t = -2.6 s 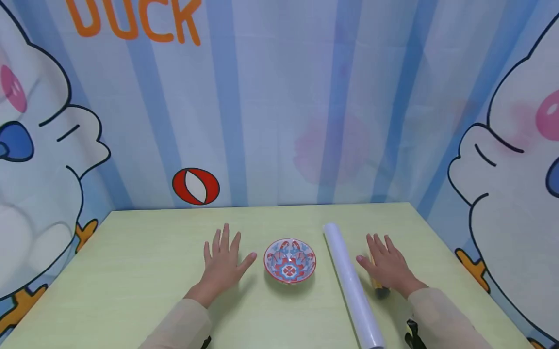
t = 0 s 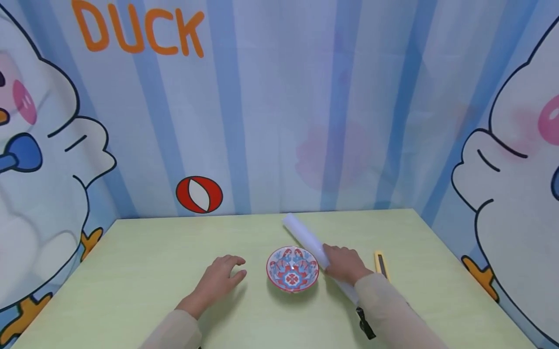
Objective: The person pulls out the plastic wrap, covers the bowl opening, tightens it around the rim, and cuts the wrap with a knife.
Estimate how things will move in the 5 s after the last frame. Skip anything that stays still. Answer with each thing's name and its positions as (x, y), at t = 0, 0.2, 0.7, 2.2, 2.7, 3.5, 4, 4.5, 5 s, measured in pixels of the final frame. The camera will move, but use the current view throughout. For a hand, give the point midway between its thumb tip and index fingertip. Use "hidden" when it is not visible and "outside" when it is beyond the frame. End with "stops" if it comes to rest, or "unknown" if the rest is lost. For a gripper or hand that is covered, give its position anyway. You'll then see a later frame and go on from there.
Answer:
roll of plastic wrap: (321, 255) (315, 252) (306, 247) (290, 249) (290, 249) (292, 250) stops
left hand: (248, 260) (251, 255) (259, 241) (254, 244) (253, 245) (260, 239) (259, 232) stops
right hand: (321, 251) (317, 249) (315, 246) (324, 241) (324, 242) (323, 244) (320, 243) (309, 244) (313, 238)

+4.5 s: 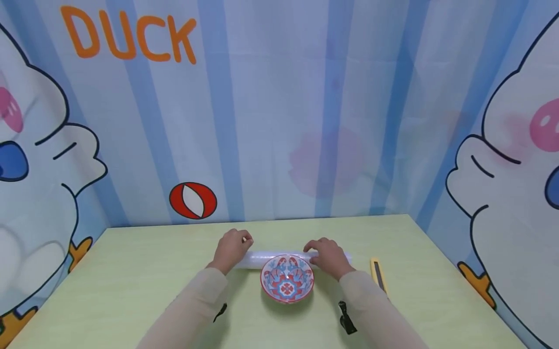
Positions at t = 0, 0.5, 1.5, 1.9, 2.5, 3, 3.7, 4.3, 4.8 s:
left hand: (254, 237) (253, 239) (252, 240) (251, 239) (250, 236) (249, 234) (248, 230) (247, 226) (246, 222)
right hand: (304, 251) (308, 245) (323, 243) (323, 241) (325, 239) (325, 239) (321, 236) (323, 231) unknown

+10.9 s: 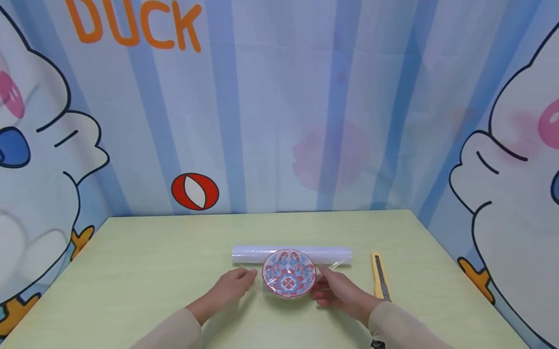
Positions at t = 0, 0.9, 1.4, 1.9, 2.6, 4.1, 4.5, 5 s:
left hand: (258, 267) (268, 252) (258, 253) (266, 252) (275, 271) stops
right hand: (312, 266) (308, 261) (313, 262) (305, 267) (304, 276) (314, 271) (343, 245) (328, 249)

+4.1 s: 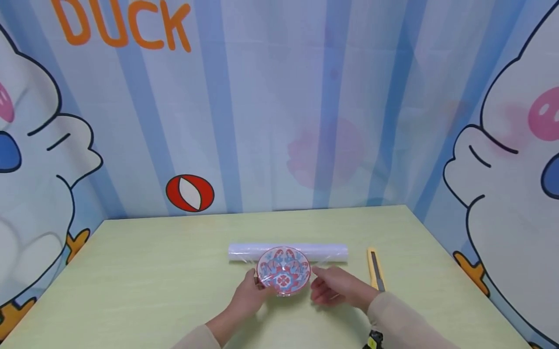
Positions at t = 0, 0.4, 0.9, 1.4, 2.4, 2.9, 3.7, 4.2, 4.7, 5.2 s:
roll of plastic wrap: (288, 250) (289, 250) (289, 250) (291, 250) (298, 254) (298, 258) (297, 266) (298, 270) (301, 276) (303, 280)
red and blue patterned bowl: (284, 270) (283, 269) (283, 269) (280, 267) (277, 266) (274, 267) (270, 271) stops
left hand: (269, 269) (273, 269) (270, 269) (272, 267) (269, 267) (264, 268) (257, 267) (264, 268) (261, 267) (259, 267)
right hand: (310, 269) (338, 242) (324, 246) (328, 253) (331, 266) (330, 273) (329, 289) (328, 301) (322, 314) (318, 291)

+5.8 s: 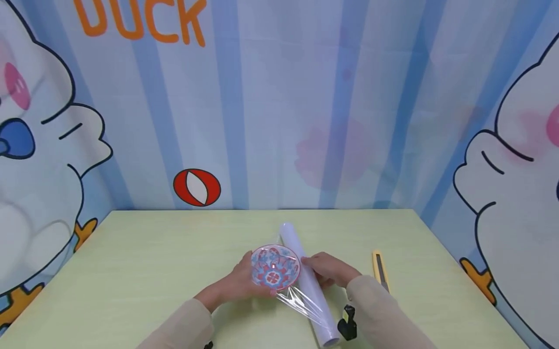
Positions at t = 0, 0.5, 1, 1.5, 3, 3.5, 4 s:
roll of plastic wrap: (307, 279) (311, 281) (314, 285) (312, 287) (315, 289) (319, 289) (323, 291)
red and blue patterned bowl: (275, 269) (273, 270) (274, 269) (274, 270) (263, 273) stops
left hand: (266, 262) (268, 264) (267, 264) (266, 262) (254, 265) stops
right hand: (301, 260) (307, 258) (310, 260) (313, 260) (313, 266) (316, 267) (317, 270)

